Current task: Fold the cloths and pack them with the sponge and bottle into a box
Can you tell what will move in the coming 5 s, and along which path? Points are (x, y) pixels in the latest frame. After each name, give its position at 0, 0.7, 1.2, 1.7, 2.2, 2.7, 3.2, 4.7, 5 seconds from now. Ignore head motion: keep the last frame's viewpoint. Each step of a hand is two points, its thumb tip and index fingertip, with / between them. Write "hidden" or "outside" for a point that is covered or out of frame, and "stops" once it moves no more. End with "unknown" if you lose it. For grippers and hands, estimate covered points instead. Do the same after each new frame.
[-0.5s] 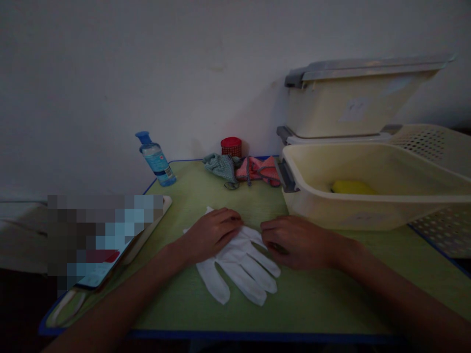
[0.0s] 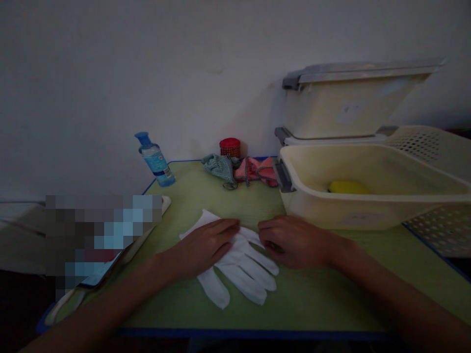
white cloth glove: (232, 257) (227, 257) (238, 227) (236, 225) (237, 221) (236, 218) stops
left hand: (232, 242)/(241, 233) (222, 257)/(235, 227) (236, 230)/(237, 208) (233, 227)/(235, 206) (231, 226)/(229, 204) (221, 222)/(230, 227) (236, 254)/(235, 237) (235, 222)/(237, 220) (233, 221)/(231, 210)
right hand: (271, 247)/(272, 251) (271, 248)/(273, 253) (258, 218)/(248, 211) (241, 232)/(240, 210) (245, 229)/(244, 207) (245, 255)/(242, 246) (252, 242)/(246, 244) (251, 230)/(237, 229) (252, 231)/(237, 231)

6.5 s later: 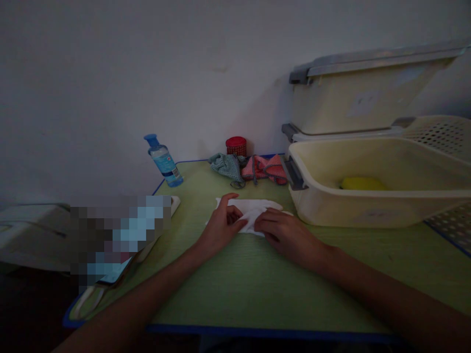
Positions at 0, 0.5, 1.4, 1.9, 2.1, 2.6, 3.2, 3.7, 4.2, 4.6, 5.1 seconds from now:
white cloth glove: (249, 215) (247, 215) (248, 215) (248, 215) (248, 215) (248, 215) (248, 215) (247, 216) (248, 214) (250, 224) (248, 224)
left hand: (247, 220)/(239, 198) (238, 226)/(241, 200) (242, 219)/(240, 216) (241, 218)/(240, 220) (240, 217)/(240, 220) (241, 218)/(240, 215) (238, 220)/(248, 212) (237, 222)/(243, 214) (237, 227)/(241, 214) (242, 235)/(247, 225) (238, 227)/(245, 225)
right hand: (264, 230)/(254, 234) (265, 231)/(253, 235) (263, 233)/(250, 237) (263, 234)/(250, 238) (263, 233)/(250, 237) (262, 233)/(250, 237) (261, 233)/(250, 237) (260, 234)/(251, 237) (261, 233)/(256, 233) (271, 222)/(264, 221) (263, 244)/(255, 232)

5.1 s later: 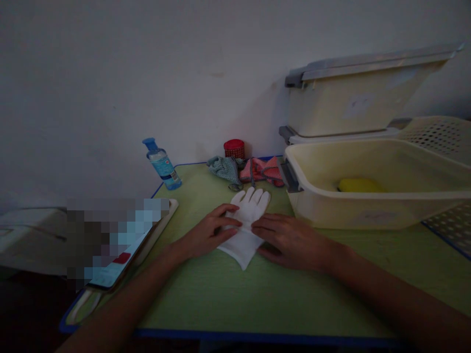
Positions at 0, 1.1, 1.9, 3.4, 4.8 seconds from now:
white cloth glove: (245, 227) (244, 226) (241, 230) (251, 280) (254, 251)
left hand: (236, 229)/(243, 228) (235, 225)/(244, 223) (236, 225)/(242, 230) (245, 273)/(259, 232) (240, 261)/(264, 241)
right hand: (260, 247)/(252, 235) (261, 233)/(251, 228) (252, 241)/(242, 234) unknown

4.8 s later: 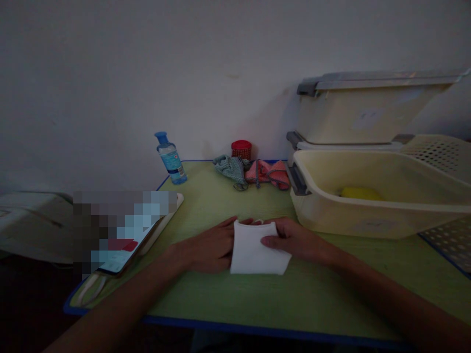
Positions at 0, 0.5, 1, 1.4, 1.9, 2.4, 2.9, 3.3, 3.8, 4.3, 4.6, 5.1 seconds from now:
white cloth glove: (258, 249) (257, 240) (255, 239) (260, 237) (260, 239) (257, 240) (261, 230) (257, 234) (258, 237) stops
left hand: (243, 258)/(268, 240) (241, 254)/(263, 235) (235, 234)/(251, 221) (260, 254)/(268, 245) (261, 269)/(271, 239) (255, 275)/(267, 231) (254, 230)/(252, 226) (253, 231)/(238, 203) (243, 218)/(247, 211) (270, 241)/(266, 216) stops
right hand: (260, 242)/(254, 240) (262, 230)/(263, 230) (263, 227)/(265, 224) (263, 227)/(259, 215) (270, 219)/(262, 210) (271, 254)/(263, 250) (275, 211)/(277, 208) (269, 218)/(267, 218) (269, 217)/(265, 219) (269, 214)/(268, 221) (269, 213)/(268, 220) (272, 212)/(272, 219)

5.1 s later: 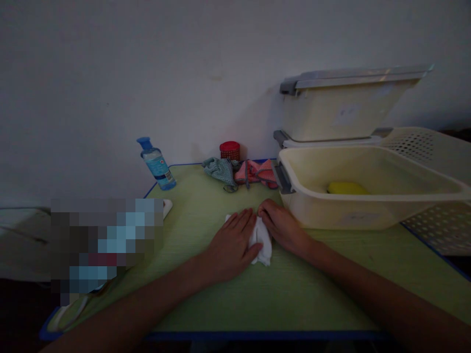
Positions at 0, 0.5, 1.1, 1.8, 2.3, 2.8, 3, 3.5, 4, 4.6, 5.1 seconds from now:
left hand: (261, 244)/(259, 217) (252, 242)/(261, 219) (252, 243)/(259, 219) (252, 244)/(259, 218) (252, 245)/(259, 219) (252, 245)/(259, 219) (250, 237)/(259, 220) (247, 235)/(259, 220) (248, 234)/(259, 218) (245, 241)/(256, 214) (244, 244)/(258, 216)
right hand: (261, 211)/(261, 219) (263, 225)/(259, 227) (274, 252)/(271, 257) (266, 261)/(267, 262) (271, 255)/(271, 258) (269, 253)/(269, 262) (267, 251)/(269, 262) (253, 259)/(255, 255) (261, 259)/(261, 260) (256, 236)/(251, 239) (254, 249)/(249, 244)

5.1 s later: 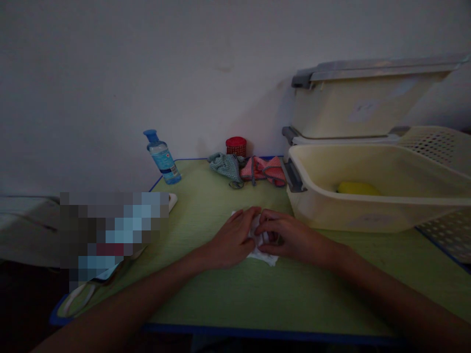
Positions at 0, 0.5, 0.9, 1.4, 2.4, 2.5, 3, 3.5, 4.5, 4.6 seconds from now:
left hand: (250, 241)/(264, 214) (252, 240)/(266, 222) (252, 239)/(265, 220) (253, 239)/(264, 216) (254, 239)/(266, 218) (254, 239)/(267, 219) (256, 244)/(266, 222) (259, 246)/(267, 217) (270, 257)/(268, 216) (270, 257)/(267, 215)

